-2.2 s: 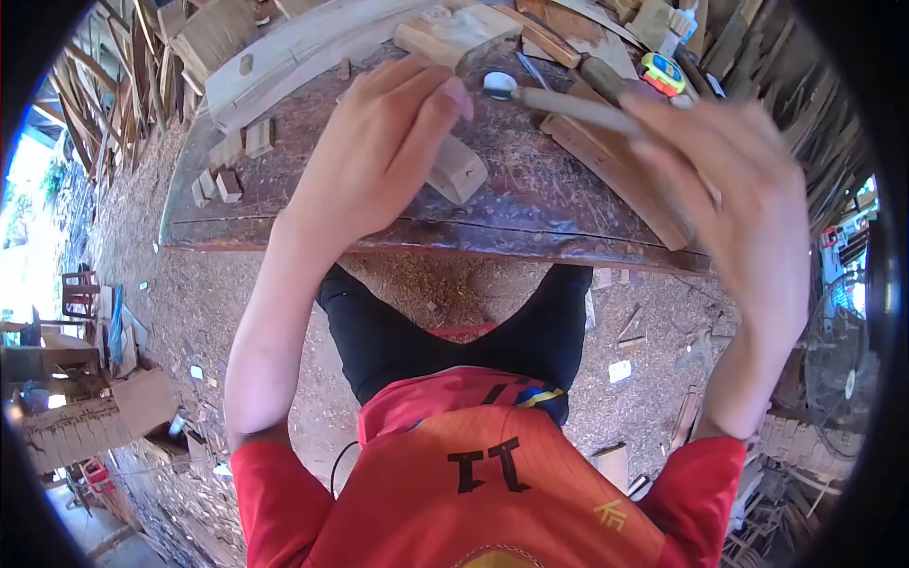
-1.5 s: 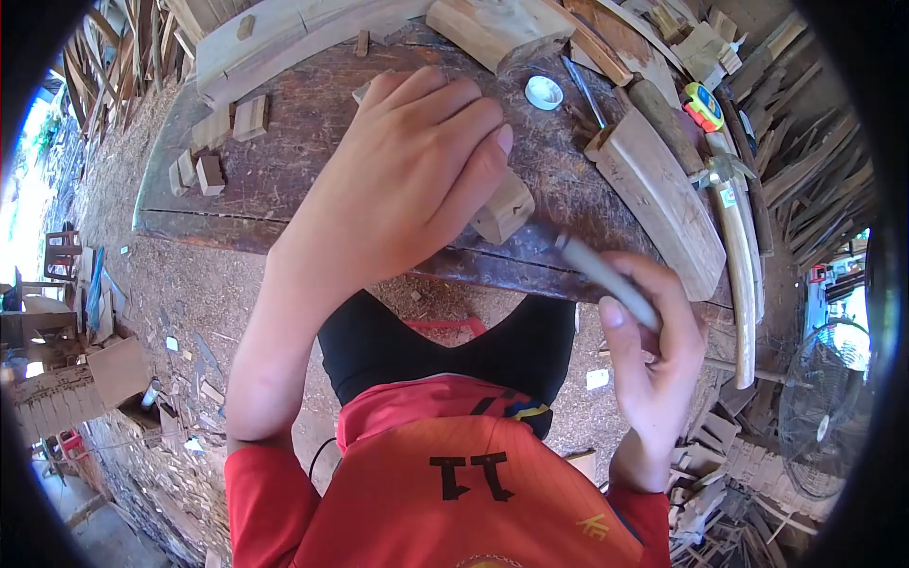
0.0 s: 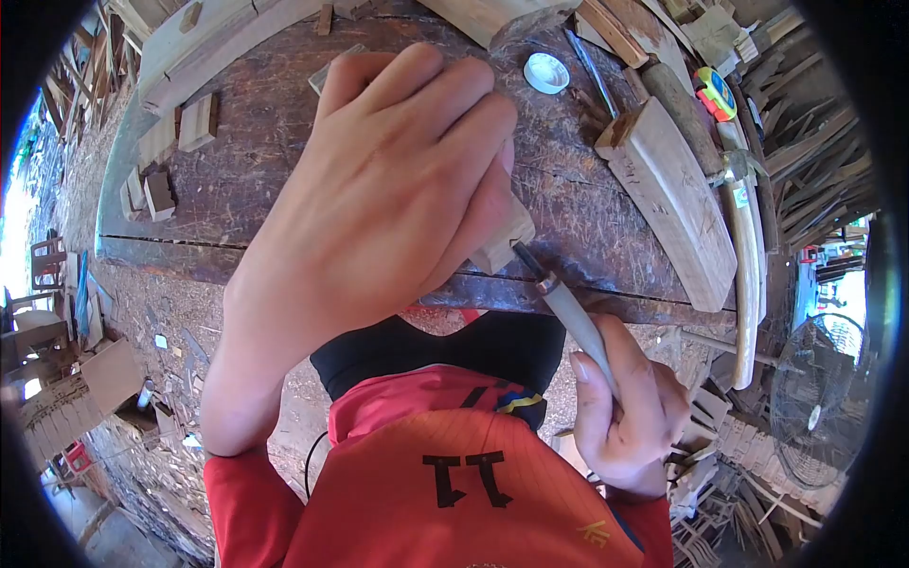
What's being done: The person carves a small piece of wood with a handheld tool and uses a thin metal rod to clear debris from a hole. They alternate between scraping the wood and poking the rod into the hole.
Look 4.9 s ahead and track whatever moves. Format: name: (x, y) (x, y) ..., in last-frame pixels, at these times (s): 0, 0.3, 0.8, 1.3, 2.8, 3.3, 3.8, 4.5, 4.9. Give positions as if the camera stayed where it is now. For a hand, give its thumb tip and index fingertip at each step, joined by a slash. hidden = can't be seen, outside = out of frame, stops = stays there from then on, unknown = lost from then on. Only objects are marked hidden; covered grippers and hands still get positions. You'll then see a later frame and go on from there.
small wooden workpiece: (433, 173) (437, 170) (433, 169) (437, 169) (468, 191) (470, 188) (449, 186) (421, 201) (416, 197)
wooden-handled carving chisel: (571, 315) (571, 313) (585, 289) (586, 301) hidden (716, 210) stops
long curved wooden block: (673, 199) (673, 199) (673, 199) (673, 199) (678, 158) (724, 104) (718, 118) stops
thin metal rod: hidden hidden hidden hidden hidden (695, 240) (661, 232) (551, 257) (547, 262)
left hand: (492, 167)/(478, 142) (492, 168)/(482, 144) (488, 158)/(469, 148) (484, 164)/(469, 155) (502, 169)/(484, 161) (497, 167)/(477, 162) (486, 171)/(470, 161) (501, 181)/(479, 185) (499, 182)/(479, 185)
right hand: (563, 357)/(595, 311) (559, 362)/(602, 304) (577, 339)/(593, 297) (585, 339)/(601, 301) (699, 235)/(751, 183) (758, 155)/(771, 127) (676, 242)/(687, 232) (569, 282)/(583, 268) (532, 285)/(561, 274)

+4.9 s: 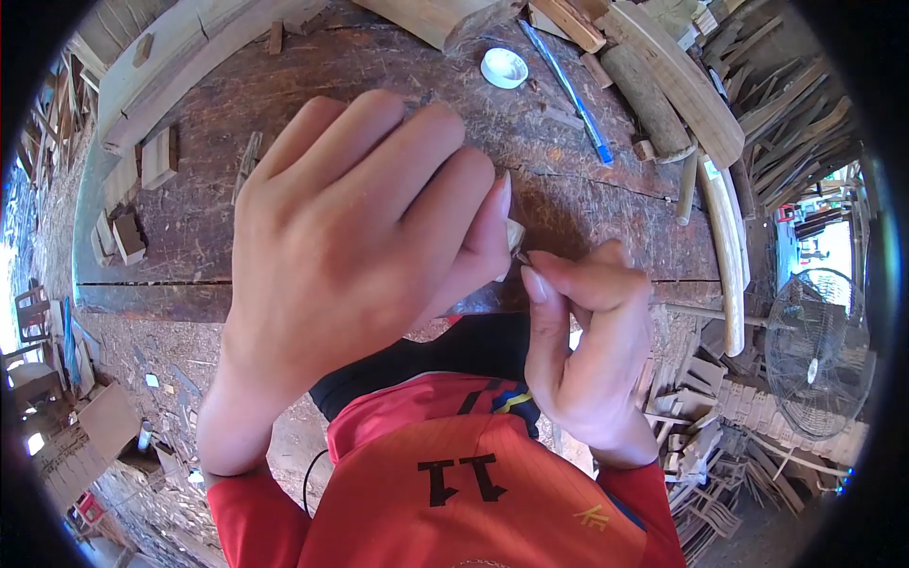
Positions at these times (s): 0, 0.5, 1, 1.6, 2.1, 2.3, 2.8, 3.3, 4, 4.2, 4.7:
small wooden workpiece: (384, 210) (386, 198) (394, 207) (426, 218) (435, 232) (424, 229) (424, 240) (415, 247) stops
wooden-handled carving chisel: (686, 185) (686, 185) (686, 185) (696, 183) (566, 309) (553, 310) (570, 319) (572, 315) (563, 339) (559, 339) (560, 322)
thin metal rod: (524, 258) hidden hidden (588, 211) stops
left hand: (466, 184)/(446, 190) (462, 198)/(448, 193) (462, 195)/(442, 189) (464, 187)/(444, 185) (518, 296)/(474, 209) (505, 320)/(465, 220) (502, 289)/(471, 206) (509, 271)/(476, 205) (510, 248)/(476, 205) (510, 246)/(475, 208) (502, 259)/(478, 215)
right hand: (512, 283)/(540, 270) (493, 332)/(497, 321) (585, 231)/(594, 208) (705, 201)/(708, 197) (593, 340)/(603, 309) (579, 341)/(586, 312) (590, 346)/(595, 317) (586, 343)/(591, 315) (575, 373)/(589, 338) (552, 367)/(577, 328) (561, 345)/(570, 314)

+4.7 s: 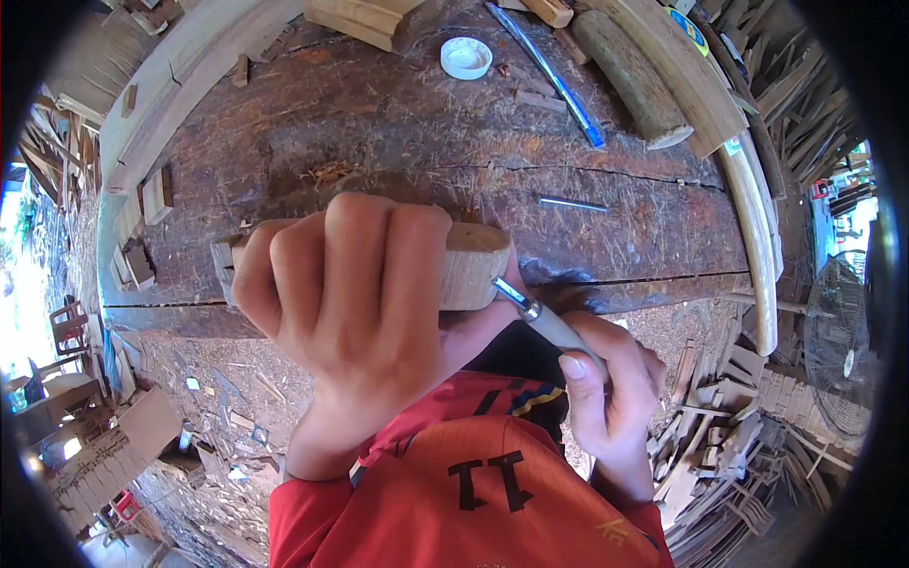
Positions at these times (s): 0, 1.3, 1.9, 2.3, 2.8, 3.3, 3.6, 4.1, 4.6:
small wooden workpiece: (375, 264) (374, 254) (372, 241) (378, 243) (382, 236) (388, 229) (385, 230) (385, 231) (373, 227)
wooden-handled carving chisel: (554, 328) (558, 322) (572, 350) (557, 352) (535, 367) (529, 371) (535, 380) (524, 369) (513, 371)
left hand: (475, 266)/(429, 226) (490, 256)/(423, 223) (458, 320)/(424, 255) (443, 331)/(426, 269) (422, 341)/(430, 253) (427, 342)/(453, 255) (438, 349)/(457, 253) (429, 345)/(446, 248) (429, 334)/(439, 237)
right hand: (548, 356)/(558, 322) (550, 350)/(563, 315) (559, 361)/(580, 319) (558, 367)/(569, 317) (572, 399)/(582, 340) (563, 410)/(570, 354) (542, 393)/(558, 355) (536, 383)/(544, 341) (514, 385)/(522, 359)

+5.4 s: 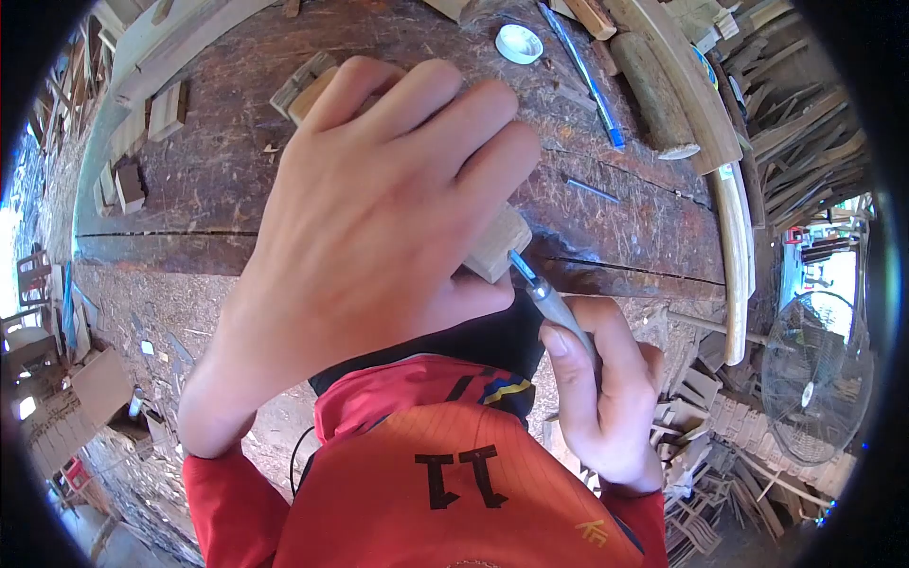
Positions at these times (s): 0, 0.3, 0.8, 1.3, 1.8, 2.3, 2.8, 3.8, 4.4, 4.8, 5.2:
small wooden workpiece: (412, 173) (409, 172) (409, 169) (407, 171) (406, 172) (410, 174) (410, 170) (408, 167) (412, 168) (423, 167) (430, 163)
wooden-handled carving chisel: (557, 310) (554, 303) (552, 302) (565, 305) (563, 327) (559, 331) (553, 331) (550, 300) (545, 307) (659, 208) (663, 195)
left hand: (469, 280)/(489, 177) (473, 280)/(482, 180) (481, 281)/(480, 170) (467, 275)/(473, 192) (471, 292)/(503, 176) (470, 290)/(506, 180) (471, 282)/(505, 186) (467, 276)/(481, 188) (468, 271)/(484, 188) (486, 231)/(485, 174) (508, 250)/(487, 167)
right hand: (539, 336)/(546, 304) (542, 322)/(558, 288) (537, 322)/(555, 289) (541, 324)/(565, 283) (534, 353)/(553, 307) (534, 367)/(546, 329) (522, 372)/(545, 325) (553, 335)/(520, 333) (546, 334)/(555, 303) (665, 232)/(684, 204) (615, 211)/(632, 199)

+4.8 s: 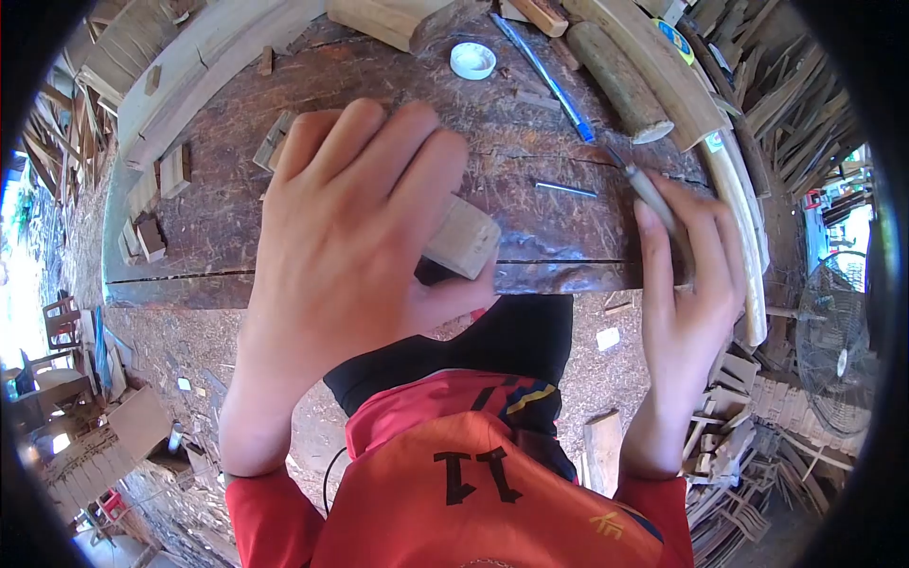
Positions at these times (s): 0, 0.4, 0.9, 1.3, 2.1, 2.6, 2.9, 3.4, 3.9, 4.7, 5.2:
small wooden workpiece: (386, 196) (392, 191) (384, 192) (380, 191) (373, 189) (369, 187) (368, 194) (376, 201) (337, 175) (328, 163) (336, 172)
wooden-handled carving chisel: (646, 193) (648, 180) (651, 162) (651, 162) (651, 162) (651, 162) (651, 162) (651, 162) (679, 226) (548, 145) (558, 165)
thin metal rod: (567, 189) (557, 188) (518, 238) (526, 236) (534, 245) (558, 233) (535, 204) (579, 148) (579, 148) hidden hidden
left hand: (459, 244)/(437, 194) (482, 259)/(439, 187) (480, 254)/(438, 185) (471, 249)/(438, 185) (470, 267)/(437, 179) (476, 256)/(435, 163) (461, 261)/(433, 180) (404, 270)/(431, 165) (380, 254)/(397, 139) (405, 267)/(403, 134) (401, 267)/(405, 143)
right hand: (645, 217)/(660, 184) (588, 205)/(604, 189) (559, 263)/(558, 227) (554, 262)/(546, 233) (529, 264)/(508, 234) (530, 239)/(528, 243) (531, 242)/(530, 239) (662, 206)/(684, 177) (705, 244)/(707, 234) (654, 13)/(582, 6) (697, 58)/(624, 92)

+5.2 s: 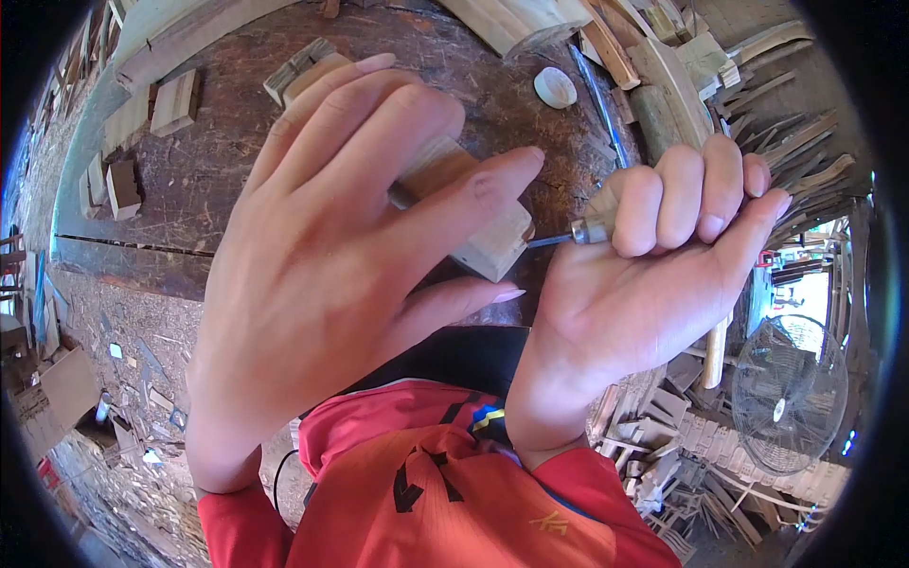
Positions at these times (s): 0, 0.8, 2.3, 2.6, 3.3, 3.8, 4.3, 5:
small wooden workpiece: (419, 165) (411, 160) (408, 161) (406, 162) (410, 157) (399, 159) (372, 140) (376, 158)
wooden-handled carving chisel: (632, 224) (632, 233) (631, 227) (631, 230) (674, 226) (637, 189) (650, 191) (622, 201)
left hand: (468, 293)/(522, 163) (470, 284)/(534, 165) (453, 280)/(515, 157) (466, 286)/(519, 157) (445, 276)/(456, 174) (438, 287)/(471, 173) (414, 269)/(446, 147) (431, 277)/(440, 150)
right hand: (785, 199)/(746, 212) (800, 197)/(744, 237) stops

